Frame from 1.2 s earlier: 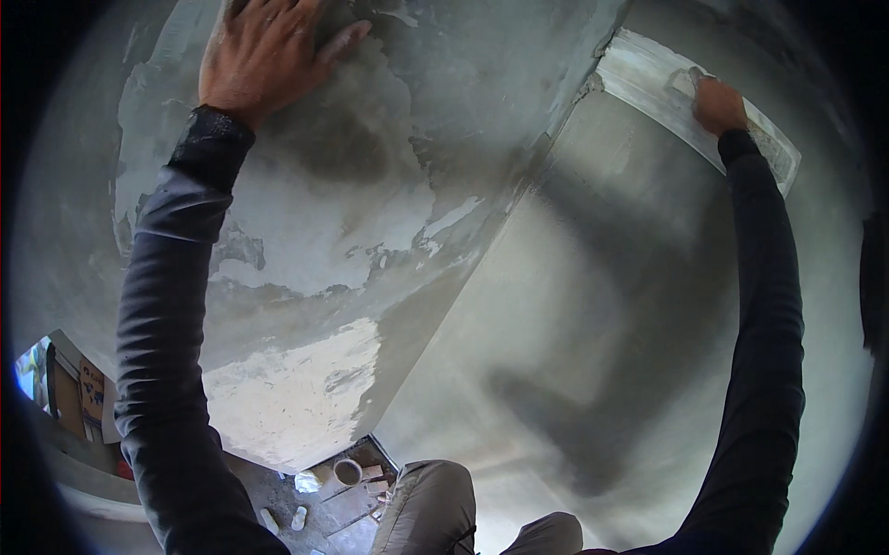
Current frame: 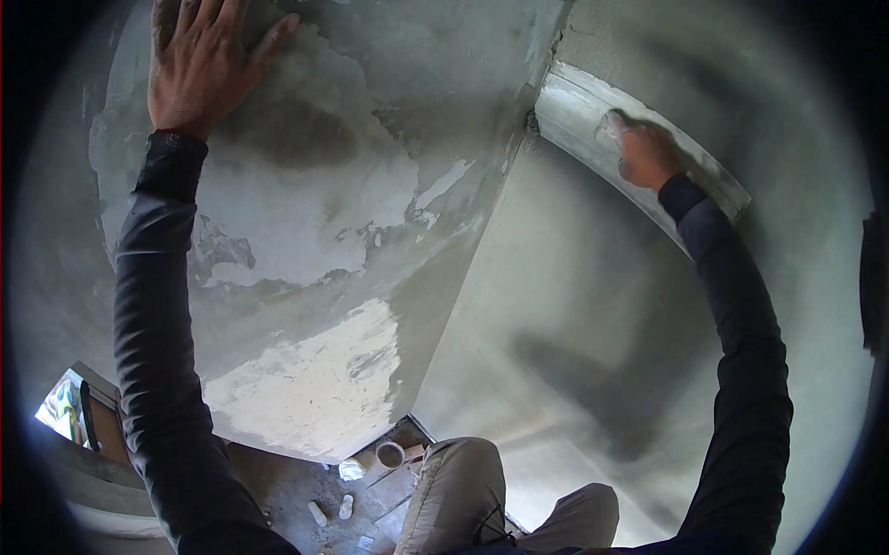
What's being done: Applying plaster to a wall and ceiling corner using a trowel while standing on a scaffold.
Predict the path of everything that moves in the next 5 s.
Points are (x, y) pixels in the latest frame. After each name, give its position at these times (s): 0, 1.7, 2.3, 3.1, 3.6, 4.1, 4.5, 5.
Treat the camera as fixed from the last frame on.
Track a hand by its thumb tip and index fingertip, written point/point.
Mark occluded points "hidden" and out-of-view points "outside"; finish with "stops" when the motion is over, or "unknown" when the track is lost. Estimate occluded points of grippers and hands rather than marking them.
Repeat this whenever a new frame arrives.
rectangular metal plastering trowel: (639, 146) (644, 68) (577, 245) (646, 132) (592, 226) (636, 167) (704, 30) (673, 68)
right hand: (634, 146)/(619, 113) (639, 27)/(632, 29) (581, 228)/(580, 210) (644, 130)/(633, 107) (573, 224)/(570, 213) (646, 176)/(638, 147) (703, 20)/(693, 4) (669, 59)/(665, 44)

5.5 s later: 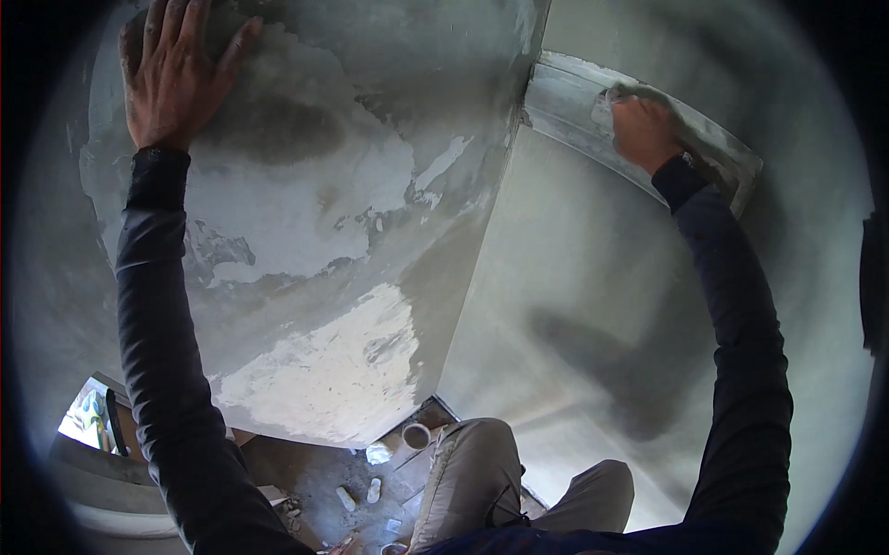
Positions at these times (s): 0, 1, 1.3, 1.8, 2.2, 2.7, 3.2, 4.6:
rectangular metal plastering trowel: (642, 129) (580, 258) (580, 285) (667, 198) (686, 147) (620, 254) (631, 143) (613, 192)
right hand: (627, 123)/(622, 114) (546, 258)/(547, 263) (566, 282)/(566, 283) (657, 200)/(655, 185) (696, 157)/(695, 120) (631, 237)/(628, 222) (616, 142)/(613, 124) (595, 188)/(592, 171)

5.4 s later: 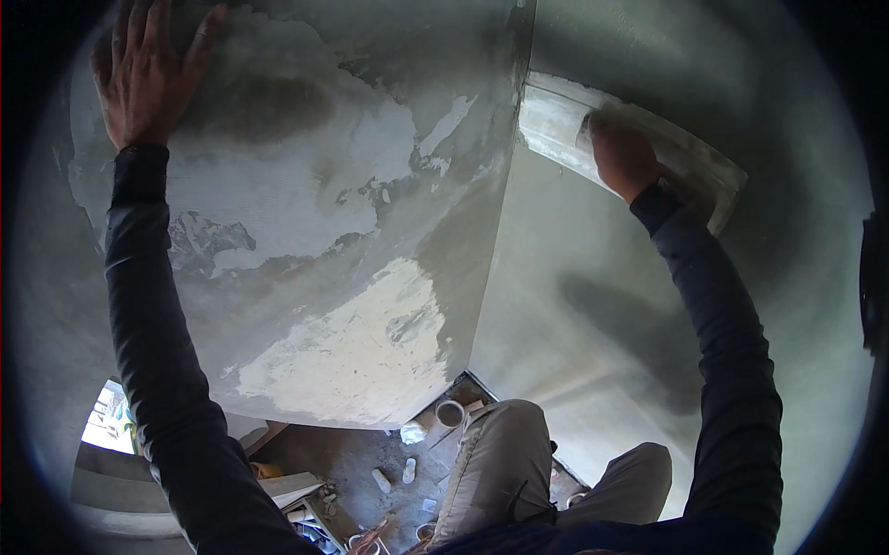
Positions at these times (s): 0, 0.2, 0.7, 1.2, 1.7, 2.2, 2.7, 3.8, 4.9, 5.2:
rectangular metal plastering trowel: (632, 146) (620, 173) (578, 263) (709, 39) (714, 151) outside (699, 157) outside (626, 166) (600, 227)
right hand: (599, 133)/(598, 126) (588, 167)/(584, 160) (556, 259)/(555, 255) (716, 56)/(706, 25) (711, 136)/(694, 101) outside (691, 140)/(682, 122) outside (588, 163)/(586, 161) (560, 226)/(559, 223)

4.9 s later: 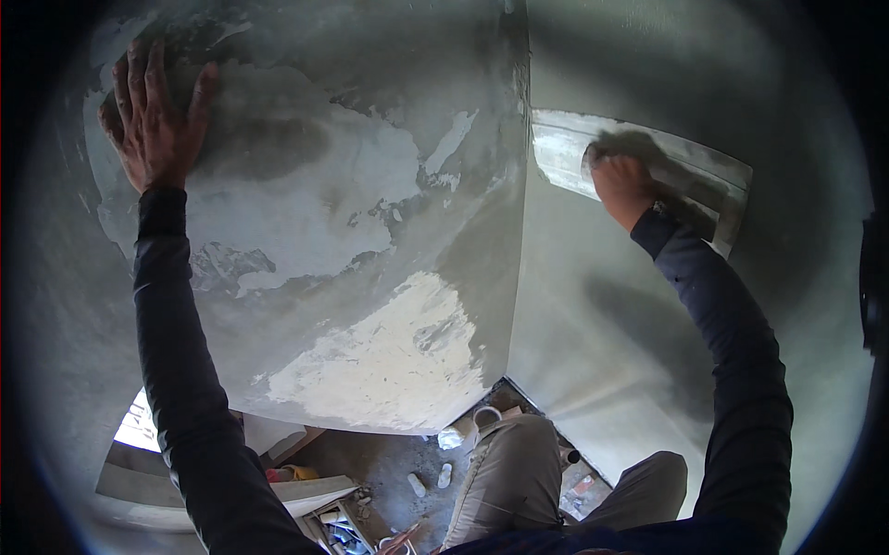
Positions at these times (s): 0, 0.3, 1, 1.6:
rectangular metal plastering trowel: (642, 169) (623, 234) (637, 373) (694, 400)
left hand: (214, 64)/(165, 29) (217, 60)/(164, 26) (209, 63)/(160, 35) (234, 57)/(176, 29)
right hand: (602, 169)/(601, 167) (582, 234)/(582, 231) (653, 400)/(664, 383) (687, 434)/(704, 419)

